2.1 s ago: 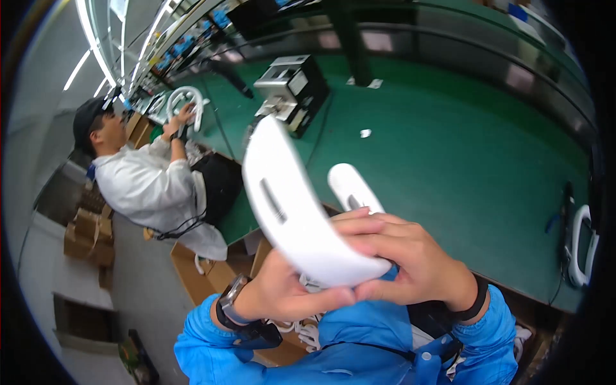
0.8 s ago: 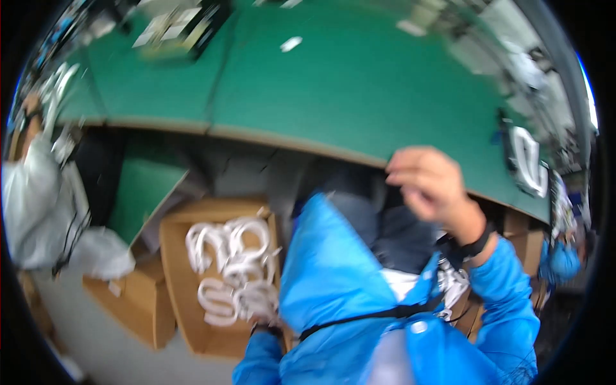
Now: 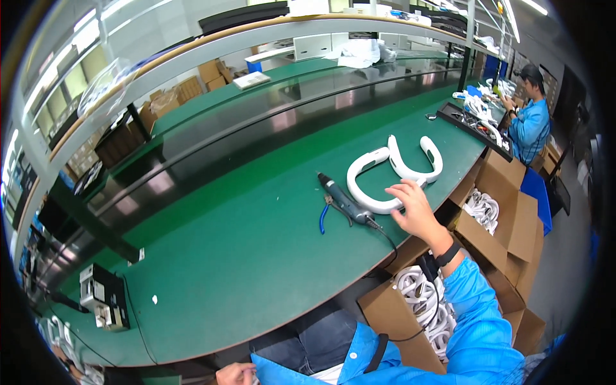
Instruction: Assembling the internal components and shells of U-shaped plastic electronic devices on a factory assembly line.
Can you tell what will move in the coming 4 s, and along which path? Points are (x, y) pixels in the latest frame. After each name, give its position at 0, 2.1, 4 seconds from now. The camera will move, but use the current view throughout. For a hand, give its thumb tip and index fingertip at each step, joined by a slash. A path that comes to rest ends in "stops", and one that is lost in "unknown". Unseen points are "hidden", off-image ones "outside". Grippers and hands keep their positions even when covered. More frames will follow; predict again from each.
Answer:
white U-shaped neck fan: (360, 195) hidden (397, 260)
left hand: (247, 368)/(250, 366) (273, 218)/(281, 181) (374, 329)/(375, 289)
right hand: (395, 207)/(390, 193) (341, 294)/(331, 271) (380, 232)/(345, 225)

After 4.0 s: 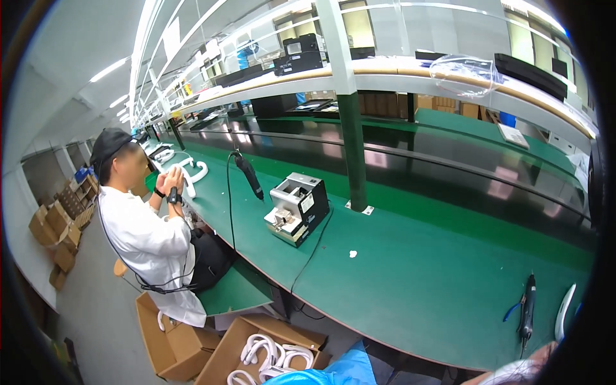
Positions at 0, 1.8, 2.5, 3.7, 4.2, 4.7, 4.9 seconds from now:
white U-shaped neck fan: (520, 372) (537, 323) (533, 307) (499, 304) (483, 302) (492, 265) (494, 252)
left hand: outside/(495, 380) outside/(466, 380) (465, 383)/(472, 359) (440, 352)/(444, 349) (444, 325)/(447, 296) (450, 280)/(458, 264) (454, 275)/(459, 262)

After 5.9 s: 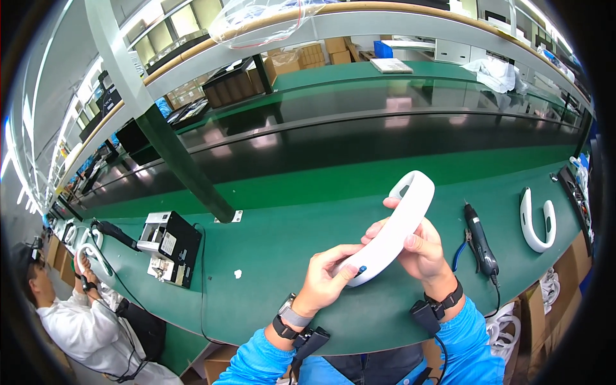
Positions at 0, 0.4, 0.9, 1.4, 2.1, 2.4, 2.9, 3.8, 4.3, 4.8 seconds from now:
white U-shaped neck fan: (396, 231) (390, 232) (392, 230) (390, 234) (401, 229) (459, 230) (403, 237) (446, 254) (391, 300) (428, 282)
left hand: (359, 266)/(363, 249) (357, 265)/(361, 247) (359, 264)/(361, 245) (366, 261)/(367, 243) (362, 257)/(371, 243) (365, 260)/(372, 249) (367, 249)/(374, 241) (367, 236)/(373, 239) (359, 256)/(336, 204) (399, 193)/(390, 168)
right hand: (411, 238)/(385, 200) (404, 235)/(381, 200) (404, 235)/(383, 199) (405, 230)/(386, 196) (414, 226)/(394, 191) (486, 200)/(452, 185) (396, 262)/(397, 235) (437, 266)/(437, 259) (415, 305)/(407, 283) unknown

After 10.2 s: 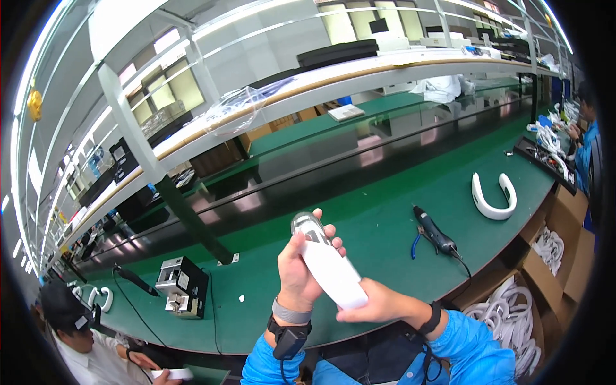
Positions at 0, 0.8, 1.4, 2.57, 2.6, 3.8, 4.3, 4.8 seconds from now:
white U-shaped neck fan: (337, 277) (346, 310) (371, 273) (340, 325) (342, 328) (342, 299) (342, 296) (337, 306)
left hand: (298, 229)/(318, 212) (289, 249)/(306, 239) (321, 223)/(323, 220) (302, 276)/(312, 268) (304, 283)/(315, 272) (299, 254)/(305, 249) (307, 251)/(303, 246) (289, 262)/(293, 254)
right hand: (338, 319)/(339, 310) (354, 332)/(354, 322) (373, 296)/(384, 276) (344, 343)/(347, 330) (344, 349)/(346, 334) (354, 325)/(354, 314) (353, 317)/(352, 305) (346, 336)/(348, 315)

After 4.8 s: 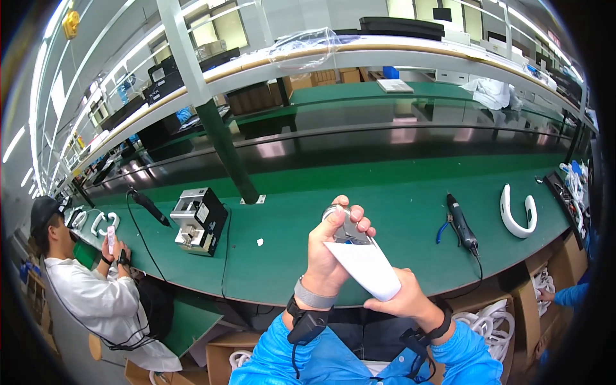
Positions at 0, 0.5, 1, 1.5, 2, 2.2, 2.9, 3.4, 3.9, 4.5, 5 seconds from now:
white U-shaped neck fan: (371, 269) (390, 253) (366, 260) (395, 227) (392, 223) (372, 228) (390, 205) (394, 207) (376, 209) (381, 216) (376, 199)
left hand: (340, 210)/(343, 203) (330, 198)/(353, 193) (335, 181)/(351, 184) (357, 159)/(371, 163) (364, 150)/(378, 154) (352, 148)/(367, 156) (357, 149)/(368, 154) (362, 153)/(375, 158) (338, 150)/(348, 152) (344, 148)/(354, 151) (329, 149)/(342, 151)
right hand: (365, 304)/(372, 281) (385, 280)/(412, 244) (357, 296)/(357, 272) (390, 246)/(411, 212) (386, 261)/(378, 232) (362, 267)/(363, 249) (386, 230)/(405, 200) (382, 223)/(403, 194) (371, 248)/(376, 241) (377, 263)/(378, 263) (382, 219)/(399, 195)

